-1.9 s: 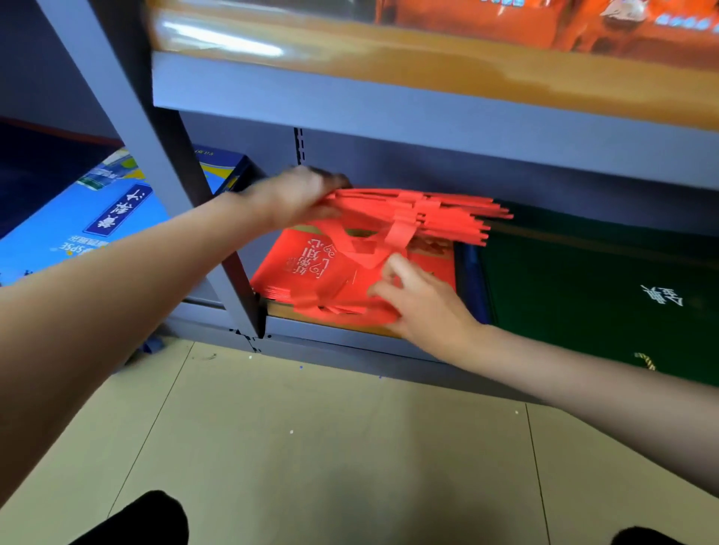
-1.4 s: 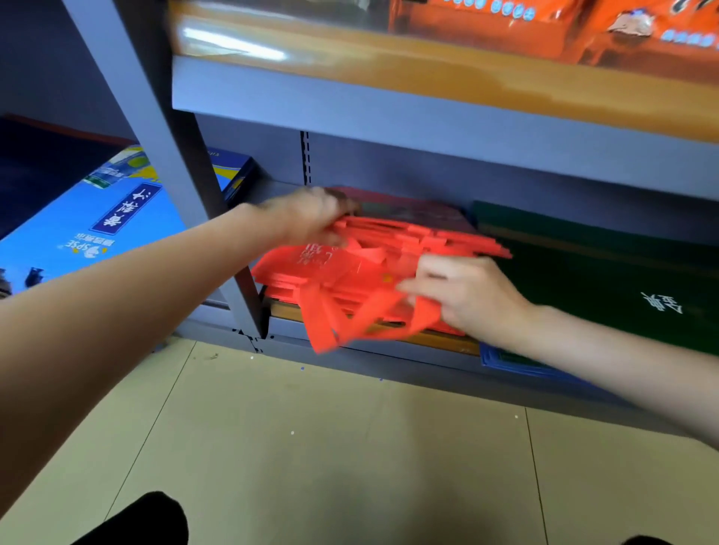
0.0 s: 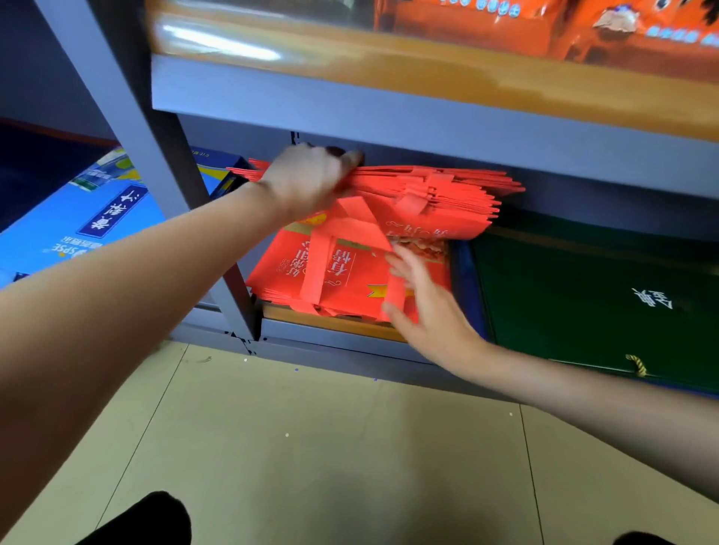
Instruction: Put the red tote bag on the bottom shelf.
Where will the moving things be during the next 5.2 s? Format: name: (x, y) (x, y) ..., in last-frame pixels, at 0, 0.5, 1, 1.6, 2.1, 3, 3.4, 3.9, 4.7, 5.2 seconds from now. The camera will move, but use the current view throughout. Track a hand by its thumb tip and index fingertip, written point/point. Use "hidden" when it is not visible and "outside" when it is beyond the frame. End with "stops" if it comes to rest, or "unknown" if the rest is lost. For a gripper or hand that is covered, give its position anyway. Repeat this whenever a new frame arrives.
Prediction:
stack of red tote bags: (382, 208) (382, 204) (383, 199) (367, 236) (360, 251) stops
right hand: (382, 302)/(390, 246) (381, 328)/(369, 284) (337, 284)/(338, 249) (333, 312)/(329, 278) (412, 334)/(403, 273) (374, 323)/(370, 266) (385, 300)/(375, 255) (390, 313)/(381, 261) (398, 315)/(389, 260) (402, 275)/(394, 243)

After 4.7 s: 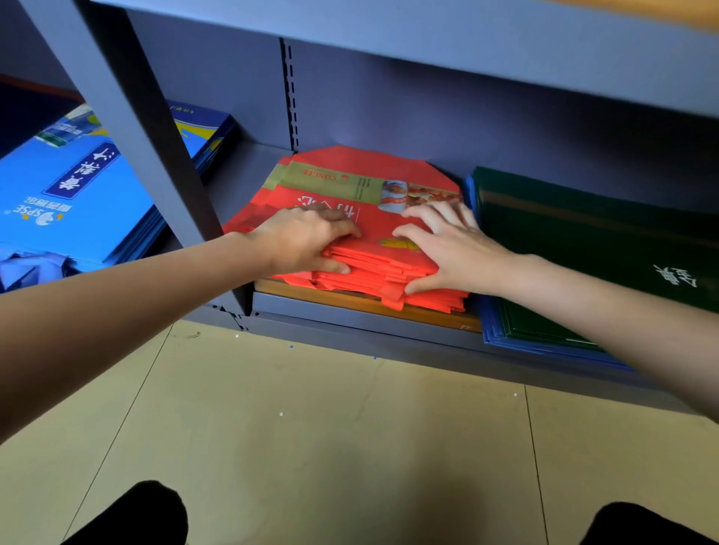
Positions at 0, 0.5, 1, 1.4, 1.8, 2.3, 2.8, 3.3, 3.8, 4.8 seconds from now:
stack of red tote bags: (359, 219) (362, 213) (359, 216) (358, 214) (356, 205) (353, 187) (355, 215) (356, 222) stops
left hand: (351, 267)/(361, 228) (350, 227)/(357, 198) (354, 237)/(359, 214) (344, 259)/(350, 222) (346, 229)/(342, 217) (301, 182)/(323, 145) (328, 280)/(346, 228) (353, 323)/(343, 273) (354, 308)/(339, 262) (362, 326)/(331, 288)
right hand: (402, 290)/(393, 230) (408, 245)/(400, 210) (389, 286)/(385, 222) (393, 258)/(388, 225) (384, 259)/(377, 209) (425, 204)/(417, 178) (386, 303)/(379, 245) (403, 298)/(397, 244) (409, 265)/(409, 228) (392, 317)/(386, 229)

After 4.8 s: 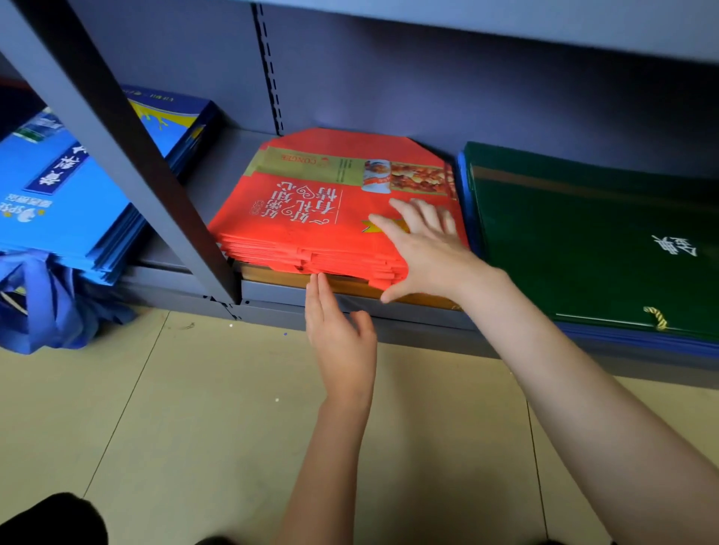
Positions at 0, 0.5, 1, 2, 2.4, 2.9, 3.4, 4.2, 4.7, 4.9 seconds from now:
stack of red tote bags: (343, 205) (344, 200) (344, 193) (341, 201) (341, 199) (342, 194) (340, 189) (342, 193) stops
left hand: (349, 310)/(317, 273) (347, 268)/(341, 214) (340, 218)/(326, 188) (323, 265)/(316, 205) (338, 268)/(340, 199) (342, 250)/(342, 208) (345, 214)/(334, 191) (297, 247)/(282, 209) (300, 268)/(292, 216) (320, 269)/(313, 208)
right hand: (379, 299)/(371, 210) (380, 270)/(378, 208) (401, 310)/(390, 273) (370, 285)/(385, 217) (383, 279)/(387, 215) (389, 256)/(393, 202) (371, 230)/(388, 183) (382, 260)/(392, 217) (389, 277)/(395, 229) (368, 284)/(373, 221)

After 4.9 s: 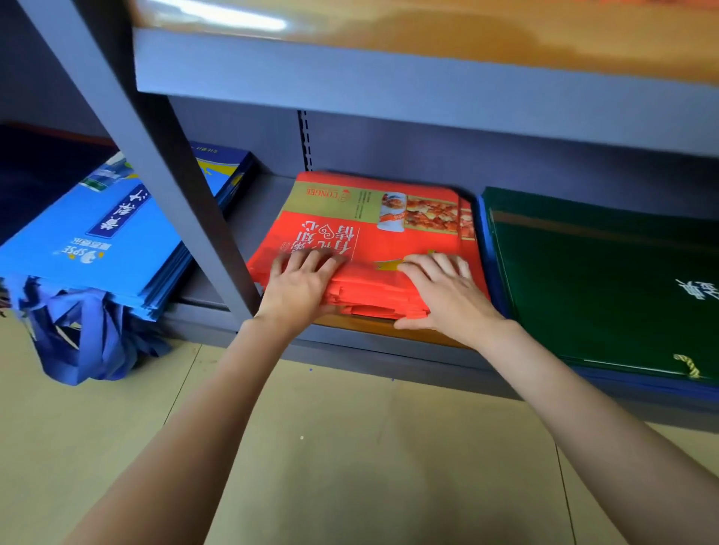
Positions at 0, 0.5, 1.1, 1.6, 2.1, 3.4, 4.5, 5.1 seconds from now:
left hand: (348, 309)/(343, 251) (341, 316)/(357, 253) (395, 317)/(400, 255) (393, 300)/(392, 254) (398, 285)/(391, 252) (388, 256)/(387, 231) (385, 256)/(379, 234) (378, 290)/(385, 275)
right hand: (395, 324)/(399, 263) (404, 337)/(398, 263) (419, 325)/(427, 268) (407, 295)/(415, 262) (402, 286)/(401, 253) (395, 341)/(404, 299) (410, 345)/(411, 315) (393, 337)/(396, 319)

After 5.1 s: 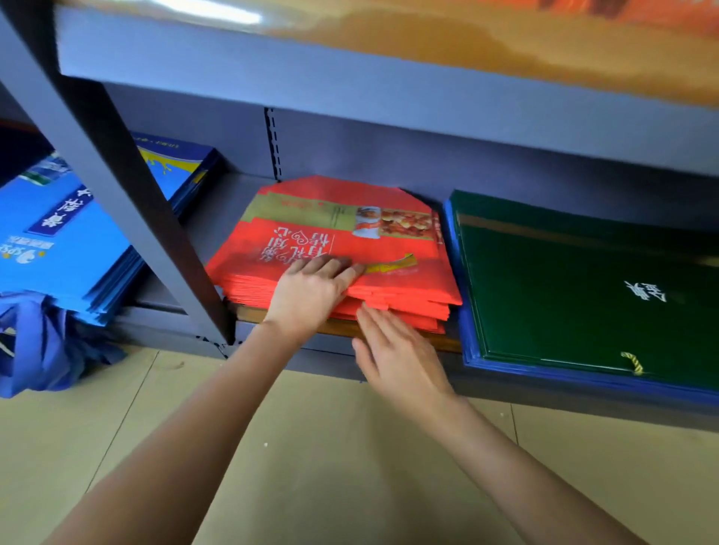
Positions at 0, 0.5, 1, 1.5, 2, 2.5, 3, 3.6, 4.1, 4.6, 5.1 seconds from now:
stack of red tote bags: (337, 247) (335, 249) (337, 245) (330, 245) (335, 244) (354, 247) (351, 248) (355, 248) (357, 247) (358, 248) (351, 247)
left hand: (344, 292)/(352, 276) (353, 315)/(364, 263) (333, 318)/(356, 252) (336, 321)/(351, 242) (309, 309)/(277, 231) (301, 320)/(284, 232) (283, 327)/(277, 235) (282, 317)/(281, 238) (269, 319)/(288, 237) (274, 319)/(287, 237) (277, 323)/(285, 239)
right hand: (358, 339)/(362, 321) (366, 320)/(371, 267) (361, 323)/(376, 256) (369, 309)/(393, 245) (372, 316)/(378, 258) (396, 331)/(402, 254) (404, 336)/(410, 250) (395, 334)/(404, 246) (393, 334)/(399, 253) (390, 326)/(412, 241) (398, 331)/(406, 251)

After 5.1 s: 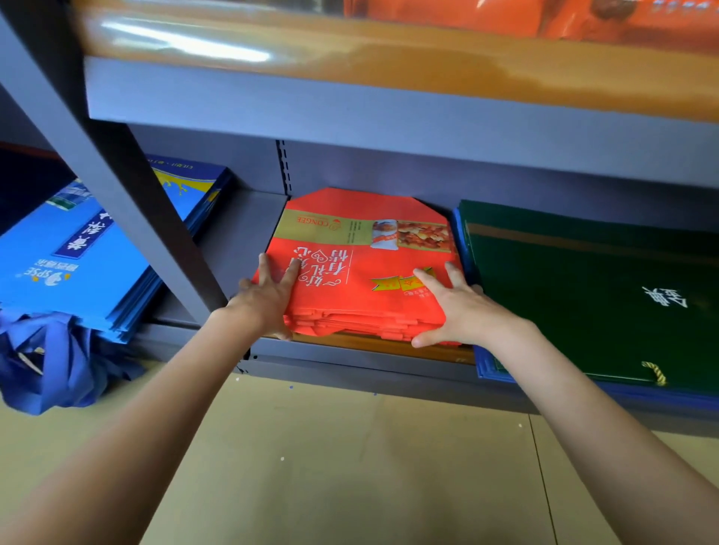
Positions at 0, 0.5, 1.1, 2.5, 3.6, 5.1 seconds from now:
left hand: (291, 337)/(297, 254) (331, 335)/(348, 251) (386, 334)/(408, 271) (334, 329)/(309, 246) (303, 340)/(319, 253) (315, 315)/(309, 254)
right hand: (410, 343)/(416, 263) (460, 331)/(445, 277) (459, 331)/(446, 275) (437, 336)/(438, 285) (426, 327)/(421, 268) (354, 320)/(350, 260)

